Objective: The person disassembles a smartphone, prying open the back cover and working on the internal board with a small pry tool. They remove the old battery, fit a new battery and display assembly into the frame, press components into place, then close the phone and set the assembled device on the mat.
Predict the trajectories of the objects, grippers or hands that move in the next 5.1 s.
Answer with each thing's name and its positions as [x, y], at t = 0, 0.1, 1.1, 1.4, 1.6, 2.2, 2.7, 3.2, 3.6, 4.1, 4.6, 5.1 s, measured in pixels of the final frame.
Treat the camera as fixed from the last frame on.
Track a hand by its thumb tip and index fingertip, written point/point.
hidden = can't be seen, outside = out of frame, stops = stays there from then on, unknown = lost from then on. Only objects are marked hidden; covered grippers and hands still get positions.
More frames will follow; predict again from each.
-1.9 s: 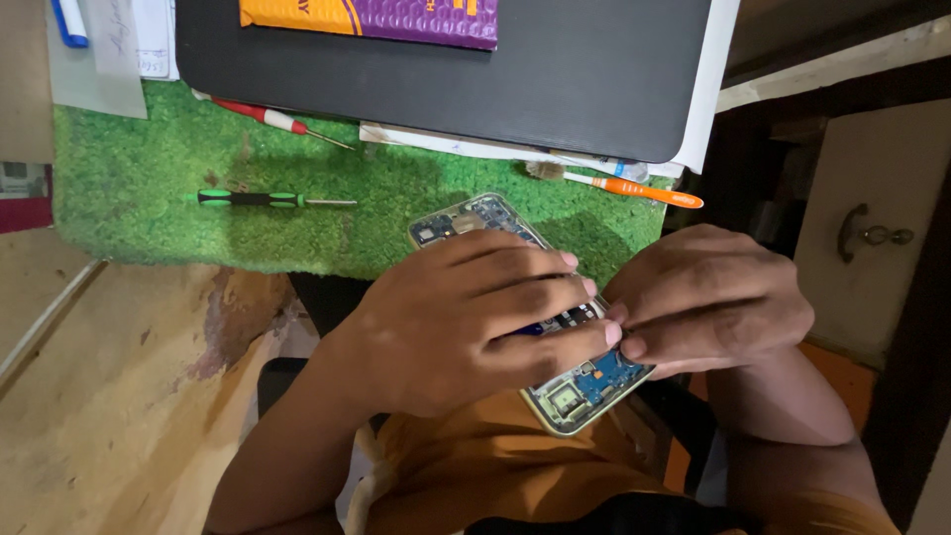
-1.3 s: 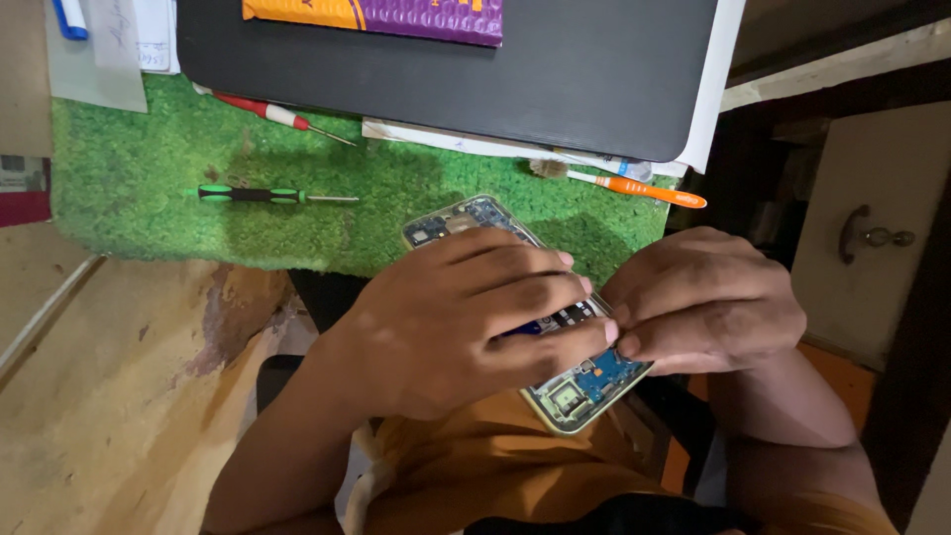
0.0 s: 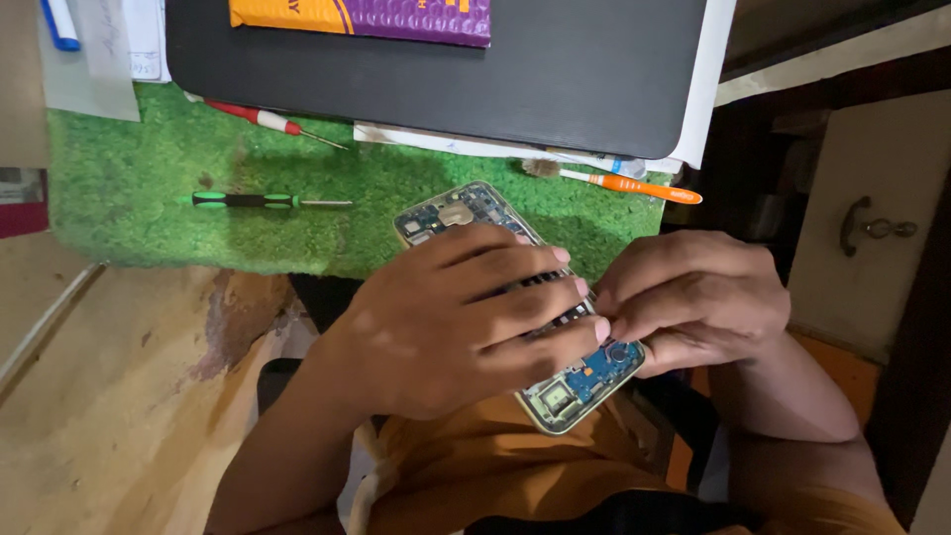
smartphone with exposed circuit board: [519, 306] [519, 306] [518, 313] [518, 311] [517, 312] [521, 308] [524, 304] [524, 302] [524, 297] [518, 285] [513, 281] [505, 268]
left hand: [563, 347]/[602, 329] [562, 345]/[600, 329] [546, 340]/[598, 325] [547, 338]/[597, 322] [549, 338]/[598, 321] [550, 335]/[598, 313] [551, 338]/[597, 305] [552, 332]/[595, 306] [556, 331]/[596, 302] [546, 315]/[580, 283] [548, 305]/[573, 278] [543, 294]/[570, 265]
right hand: [625, 365]/[622, 319] [623, 361]/[622, 316] [620, 368]/[614, 315] [617, 354]/[616, 308] [621, 356]/[617, 314] [622, 361]/[620, 315] [620, 358]/[617, 312] [625, 360]/[619, 317] [613, 349]/[617, 306] [592, 329]/[601, 294] [586, 329]/[586, 288] [578, 309]/[582, 275]

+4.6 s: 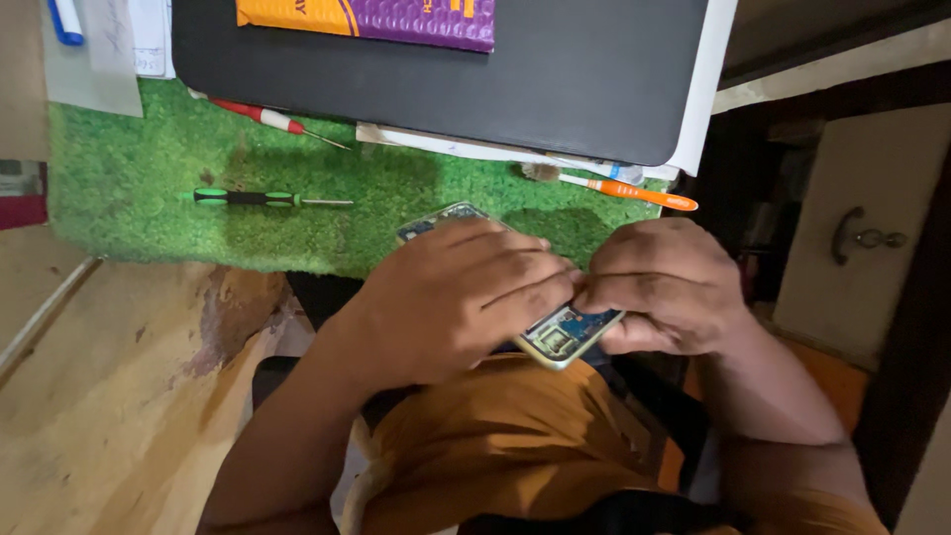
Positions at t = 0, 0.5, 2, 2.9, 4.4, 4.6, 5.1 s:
smartphone with exposed circuit board: [510, 284] [503, 271] [494, 236] [522, 228] [536, 162] [520, 153] [541, 197]
left hand: [544, 308]/[569, 282] [540, 297]/[567, 269] [547, 259]/[566, 216] [452, 158]/[467, 98] [471, 181]/[465, 96] [505, 188]/[493, 120] [532, 223]/[518, 153]
right hand: [582, 333]/[582, 291] [574, 312]/[578, 279] [590, 239]/[593, 236] [610, 273]/[615, 283] [630, 198]/[632, 220] [597, 205]/[600, 223] [572, 234]/[588, 130]

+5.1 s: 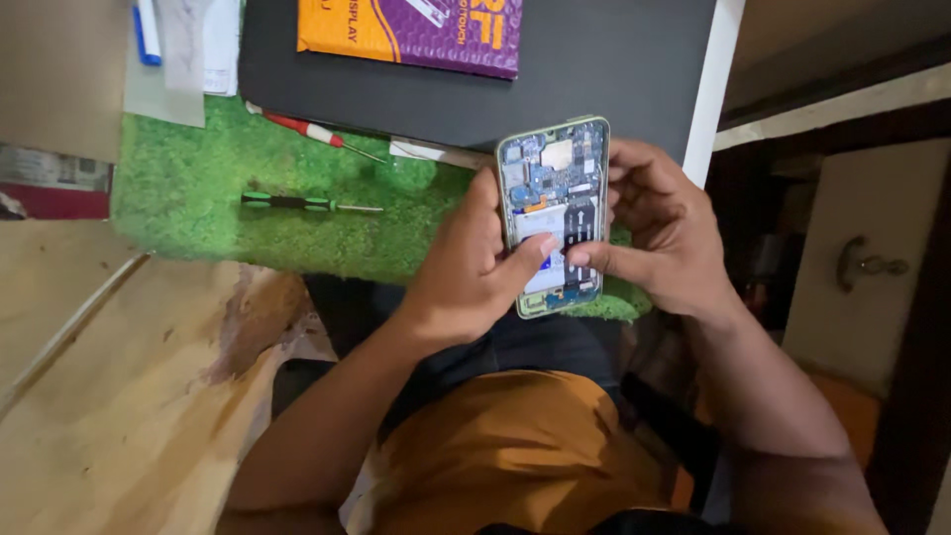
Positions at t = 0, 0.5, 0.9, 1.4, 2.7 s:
smartphone with exposed circuit board: [554, 217] [586, 247] [562, 262] [499, 228] [485, 219]
left hand: [545, 241]/[533, 177] [577, 260]/[586, 189] [554, 236]/[568, 172] [470, 191]/[476, 178] [468, 173]/[469, 161]
right hand: [583, 252]/[599, 155] [627, 201]/[622, 188] [609, 214]/[622, 171] [534, 268]/[554, 218] [508, 283]/[527, 202]

